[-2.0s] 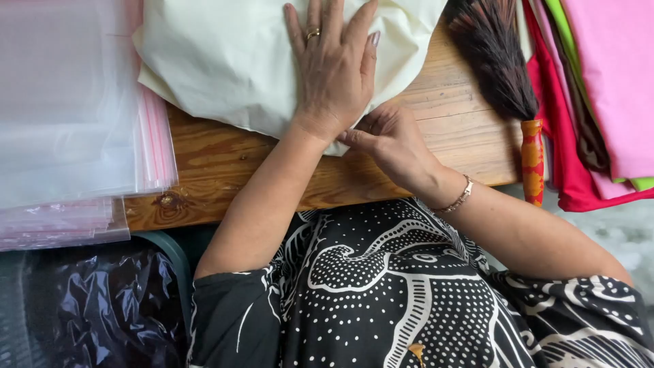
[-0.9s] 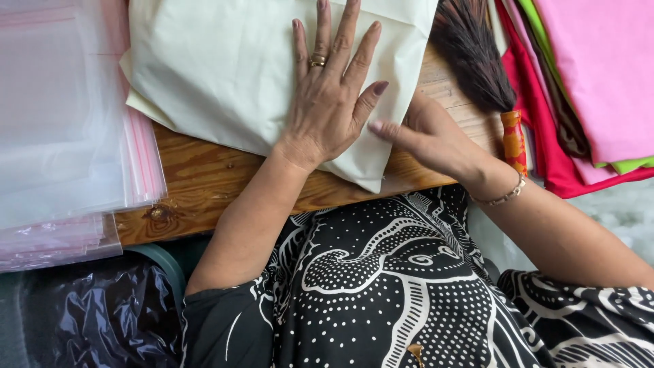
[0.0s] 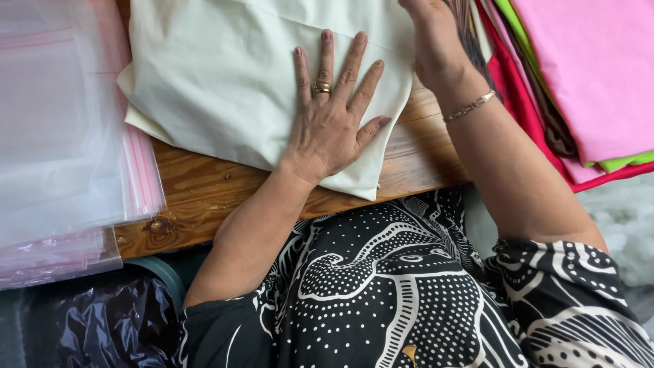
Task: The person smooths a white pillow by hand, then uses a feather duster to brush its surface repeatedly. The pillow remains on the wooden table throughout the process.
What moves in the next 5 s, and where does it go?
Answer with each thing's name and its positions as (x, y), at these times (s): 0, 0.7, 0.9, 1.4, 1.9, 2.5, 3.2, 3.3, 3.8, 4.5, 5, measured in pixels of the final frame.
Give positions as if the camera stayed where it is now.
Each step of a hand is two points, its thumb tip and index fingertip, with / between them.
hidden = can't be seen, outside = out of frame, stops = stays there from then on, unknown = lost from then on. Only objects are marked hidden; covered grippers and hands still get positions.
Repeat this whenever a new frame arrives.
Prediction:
cream-white pillow: (268, 66) (244, 67) (241, 68) (238, 72) (237, 71) (241, 56) (242, 55) (242, 55) (276, 51) (273, 46) (287, 77)
left hand: (394, 118)/(384, 59) (376, 128)/(363, 67) (379, 137)/(368, 64) (368, 118)/(357, 83) (355, 84)/(345, 94) (358, 108)/(355, 107) (369, 116)/(359, 120) (371, 117)/(361, 123) (333, 126)/(316, 134) (351, 125)/(344, 134) (322, 105)/(288, 65)
right hand: outside (334, 2)/outside outside (361, 22)/(386, 26) (349, 112)/(363, 122) (358, 50)/(361, 77) (371, 106)/(378, 105) (372, 103)/(379, 102) (462, 13)/(471, 21) (416, 5)/outside (444, 11)/(422, 4)

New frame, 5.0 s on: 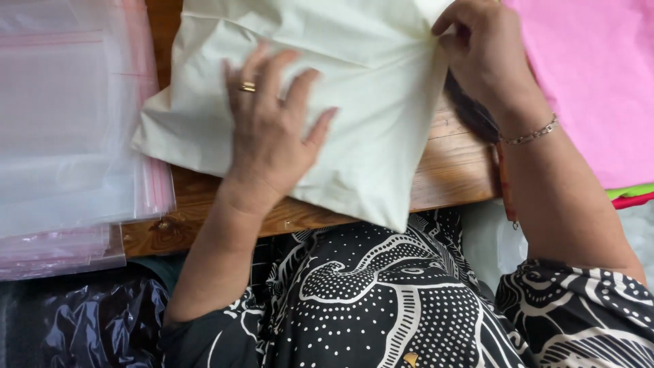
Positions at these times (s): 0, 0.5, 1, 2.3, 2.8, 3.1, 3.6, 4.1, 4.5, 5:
cream-white pillow: (307, 90) (347, 100) (352, 112) (367, 90) (364, 96) (359, 92) (350, 85) (350, 81) (348, 77) (345, 80)
left hand: (340, 119)/(311, 79) (346, 156)/(331, 122) (319, 53)/(307, 13) (309, 76)/(269, 46) (349, 109)/(336, 71) (321, 98)/(320, 91) (371, 166)/(359, 119) (315, 133)/(293, 80) (360, 161)/(350, 138) (322, 172)/(308, 120)
right hand: (457, 41)/(437, 33) (398, 78)/(390, 32) (348, 98)/(354, 53) unknown

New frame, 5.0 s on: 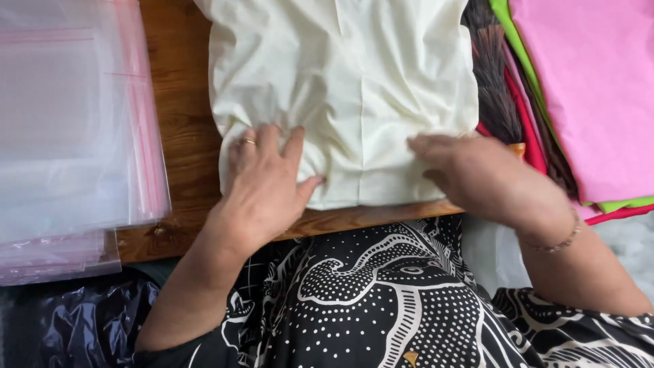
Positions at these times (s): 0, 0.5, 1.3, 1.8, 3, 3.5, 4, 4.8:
cream-white pillow: (345, 87) (338, 83) (340, 81) (345, 87) (346, 129) (340, 96) (352, 104) (356, 97)
left hand: (321, 181)/(308, 128) (310, 147)/(286, 154) (311, 169)/(283, 180) (309, 97)/(312, 86) (301, 70)/(306, 34) (278, 81)/(224, 62) (331, 143)/(300, 140) (300, 75)/outside
right hand: (429, 172)/(408, 135) (416, 144)/(435, 141) (416, 148)/(439, 147) (373, 98)/(372, 97) (347, 62)/(352, 48) (371, 97)/(381, 21) (436, 110)/(414, 88) (428, 88)/(436, 64)

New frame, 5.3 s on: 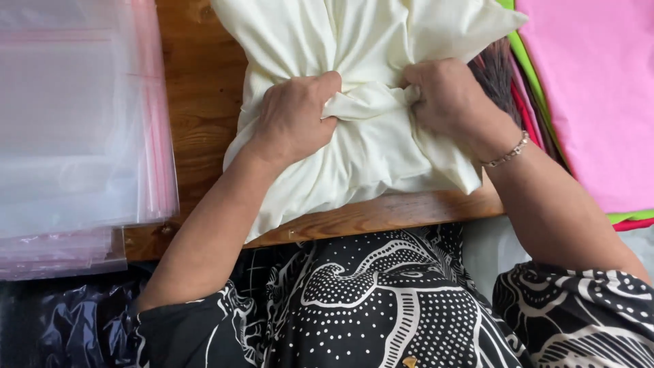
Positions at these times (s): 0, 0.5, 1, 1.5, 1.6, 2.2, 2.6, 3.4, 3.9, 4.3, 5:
cream-white pillow: (363, 97) (359, 101) (359, 106) (360, 104) (367, 92) (374, 83) (379, 90) (377, 98) (379, 112) (371, 114) (357, 22)
left hand: (322, 115)/(328, 100) (337, 68)/(323, 14) (323, 55)/outside (329, 104)/(326, 104) (344, 94)/(321, 76) (338, 147)/(347, 124) (306, 130)/(289, 92) (327, 169)/(322, 104) (350, 147)/(327, 128) (340, 92)/(319, 22) (328, 42)/(297, 20)
right hand: (422, 104)/(412, 98) (384, 98)/(371, 35) unknown

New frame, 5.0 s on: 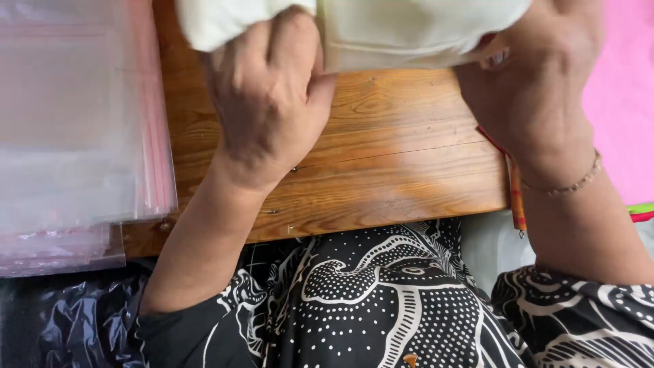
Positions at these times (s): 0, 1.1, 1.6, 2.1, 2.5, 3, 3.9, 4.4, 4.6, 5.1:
cream-white pillow: (353, 20) (369, 112) (363, 114) (374, 94) (364, 88) (365, 78) (367, 76) (364, 83) (363, 81) (371, 77)
left hand: (324, 40)/(293, 18) (323, 110)/(310, 80) (357, 97)/(335, 28) (347, 87)/(326, 2) (340, 144)/(344, 98) (314, 177)/(304, 135) (327, 151)/(317, 155) (303, 162)/(301, 145) (324, 163)/(313, 100) (279, 160)/(306, 150)

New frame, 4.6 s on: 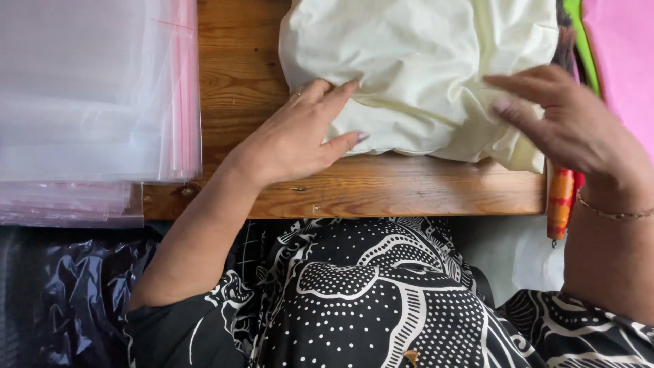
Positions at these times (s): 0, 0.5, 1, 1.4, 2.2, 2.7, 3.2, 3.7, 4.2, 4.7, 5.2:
cream-white pillow: (419, 61) (424, 60) (413, 66) (410, 79) (369, 67) (392, 100) (406, 79) (396, 82) (406, 81) (397, 67) (402, 63)
left hand: (365, 145)/(361, 76) (316, 136)/(343, 129) (356, 110)/(360, 77) (349, 72)/(353, 30) (352, 74)/(334, 16) (391, 118)/(346, 26) (364, 69)/(336, 16) (372, 131)/(370, 93) (372, 120)/(348, 50) (367, 143)/(367, 115) (359, 151)/(377, 93)
right hand: (495, 110)/(490, 76) (485, 95)/(498, 89) (412, 114)/(417, 99) (384, 133)/(410, 69) (434, 139)/(429, 117) (427, 115)/(448, 23) (446, 81)/(452, 57) (405, 136)/(402, 86) (411, 126)/(426, 73) (391, 145)/(389, 126) (403, 154)/(407, 131)

